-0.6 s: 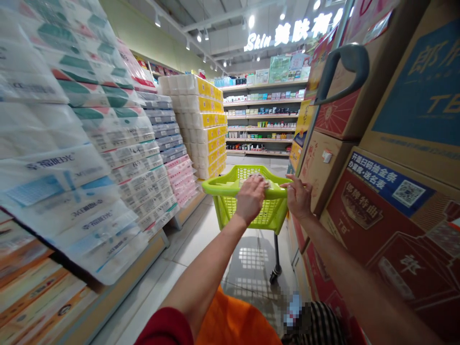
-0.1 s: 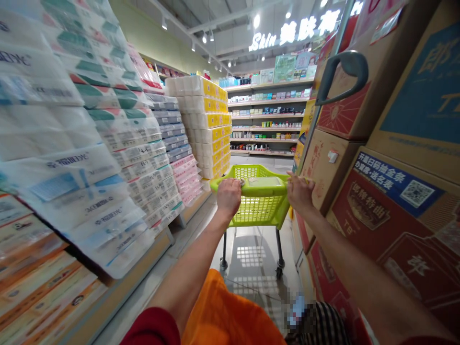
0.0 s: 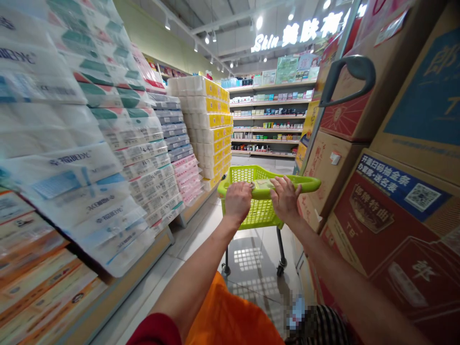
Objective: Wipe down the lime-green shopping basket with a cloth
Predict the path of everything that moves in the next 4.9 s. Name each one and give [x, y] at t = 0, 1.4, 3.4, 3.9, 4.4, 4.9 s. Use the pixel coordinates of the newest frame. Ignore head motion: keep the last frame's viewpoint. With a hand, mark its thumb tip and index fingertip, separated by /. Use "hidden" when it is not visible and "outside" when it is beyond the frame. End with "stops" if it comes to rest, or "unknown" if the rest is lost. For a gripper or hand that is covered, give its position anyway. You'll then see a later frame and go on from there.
lime-green shopping cart: [259, 199] [244, 203] [247, 212] [249, 212] [249, 211] [246, 206]
small white cloth: [248, 185] [260, 194] [211, 204] [210, 204] [219, 205] [274, 222]
left hand: [251, 188]/[250, 186] [255, 201]/[260, 194] [208, 212]/[216, 204] [212, 211]/[219, 203] [219, 211]/[227, 203] [270, 222]/[279, 221]
right hand: [277, 188]/[274, 180] [288, 197]/[284, 196] [304, 201]/[297, 197] [303, 200]/[297, 195] [307, 198]/[300, 195] [271, 236]/[275, 218]

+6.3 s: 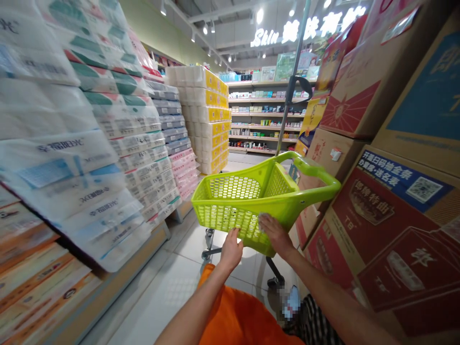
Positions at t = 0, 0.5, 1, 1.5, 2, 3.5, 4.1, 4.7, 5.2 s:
small white cloth: [263, 222] [230, 225] [201, 213] [232, 206] [254, 222] [325, 189] [292, 212] [290, 196] [262, 213]
left hand: [238, 242]/[238, 230] [213, 246]/[213, 232] [202, 245]/[202, 232] [220, 237]/[220, 225] [240, 234]/[240, 220] [264, 230]/[266, 215] [264, 229]/[267, 215] [257, 229]/[259, 214] [242, 225]/[244, 208]
right hand: [269, 226]/[258, 219] [231, 227]/[221, 223] [204, 224]/[197, 220] [235, 220]/[226, 213] [256, 224]/[247, 218] [327, 204]/[320, 191] [304, 216]/[292, 206] [294, 212]/[284, 202] [265, 218]/[256, 212]

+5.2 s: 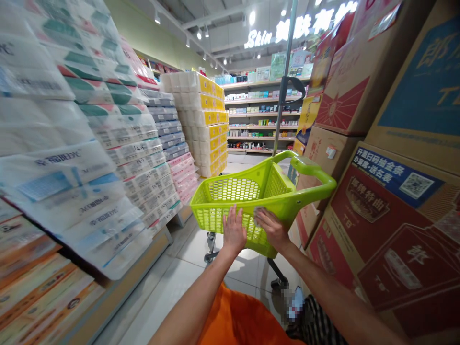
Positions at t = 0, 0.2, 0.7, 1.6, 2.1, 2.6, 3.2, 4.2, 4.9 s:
small white cloth: [259, 215] [245, 208] [218, 219] [210, 217] [294, 187] [317, 180] [288, 183] [301, 178] [266, 193]
left hand: [241, 227]/[241, 210] [233, 232]/[233, 214] [206, 237]/[206, 219] [204, 230]/[202, 214] [228, 219]/[227, 202] [238, 220]/[240, 201] [242, 220]/[244, 200] stops
right hand: [262, 219]/[254, 214] [251, 220]/[241, 214] [218, 224]/[212, 221] [210, 220]/[205, 217] [294, 193]/[285, 186] [315, 189]/[308, 180] [300, 184]/[291, 176] [298, 187]/[294, 181] [277, 199]/[269, 193]

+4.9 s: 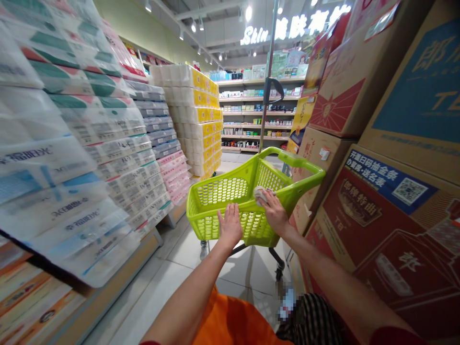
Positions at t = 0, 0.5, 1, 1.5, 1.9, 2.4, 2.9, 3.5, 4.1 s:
small white cloth: [260, 196] [255, 196] [260, 193] [247, 198] [242, 201] [243, 219] [238, 223] [221, 221] [223, 240]
left hand: [237, 224]/[236, 205] [234, 229]/[232, 208] [225, 232]/[221, 211] [227, 232]/[222, 213] [219, 239]/[218, 219] [234, 246]/[238, 224] [226, 242]/[229, 221] [215, 236]/[216, 219] [219, 252]/[222, 248]
right hand: [271, 202]/[263, 196] [266, 205]/[257, 198] [262, 208]/[252, 198] [255, 208]/[244, 199] [247, 214]/[237, 208] [249, 221]/[240, 213] [245, 233]/[238, 224] [225, 228]/[218, 223] [227, 253]/[216, 246]

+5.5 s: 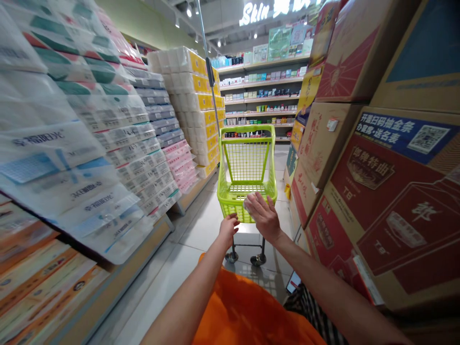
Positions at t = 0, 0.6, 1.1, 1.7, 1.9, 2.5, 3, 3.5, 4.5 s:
small white cloth: [250, 202] [265, 219] [263, 206] [243, 225] [229, 205] [251, 224] [268, 203] [274, 209] [242, 207]
left hand: [240, 226]/[241, 218] [244, 233]/[247, 221] [233, 232]/[234, 218] [228, 233]/[224, 215] [223, 234]/[219, 215] [232, 234]/[229, 215] [243, 236]/[242, 215] [249, 235]/[248, 214] [233, 234]/[231, 214]
right hand: [253, 215]/[244, 208] [268, 224]/[257, 218] [267, 221]/[257, 213] [242, 228]/[233, 223] [232, 223]/[224, 217] [253, 227]/[243, 222] [271, 221]/[262, 213] [279, 220]/[270, 209] [245, 223]/[238, 216]

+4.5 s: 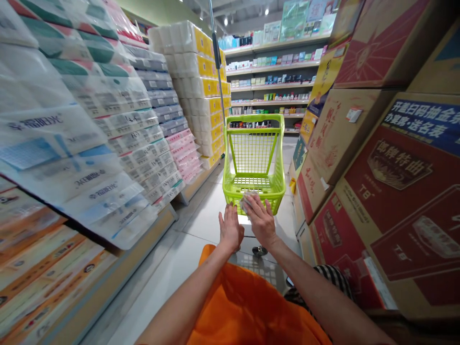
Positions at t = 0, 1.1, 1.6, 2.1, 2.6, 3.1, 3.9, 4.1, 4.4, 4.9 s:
lime-green shopping cart: [253, 172] [254, 170] [256, 166] stops
small white cloth: [248, 202] [278, 190] [262, 192] [261, 191] [275, 187] [291, 186] [291, 186] [261, 190] [275, 186] [268, 189]
left hand: [238, 228]/[236, 209] [236, 212]/[236, 194] [244, 213]/[245, 194] [250, 209]/[250, 192] [246, 206]/[249, 189] [244, 206]/[248, 188] [245, 206]/[249, 189] [245, 205]/[249, 187] [238, 204]/[242, 185] [238, 202]/[242, 183]
right hand: [251, 219]/[244, 211] [274, 201]/[268, 192] [264, 202]/[257, 194] [267, 200]/[260, 194] [275, 196]/[268, 189] [284, 196]/[277, 188] [286, 197]/[277, 188] [264, 202]/[257, 194] [267, 198]/[260, 190] [267, 199]/[260, 191]

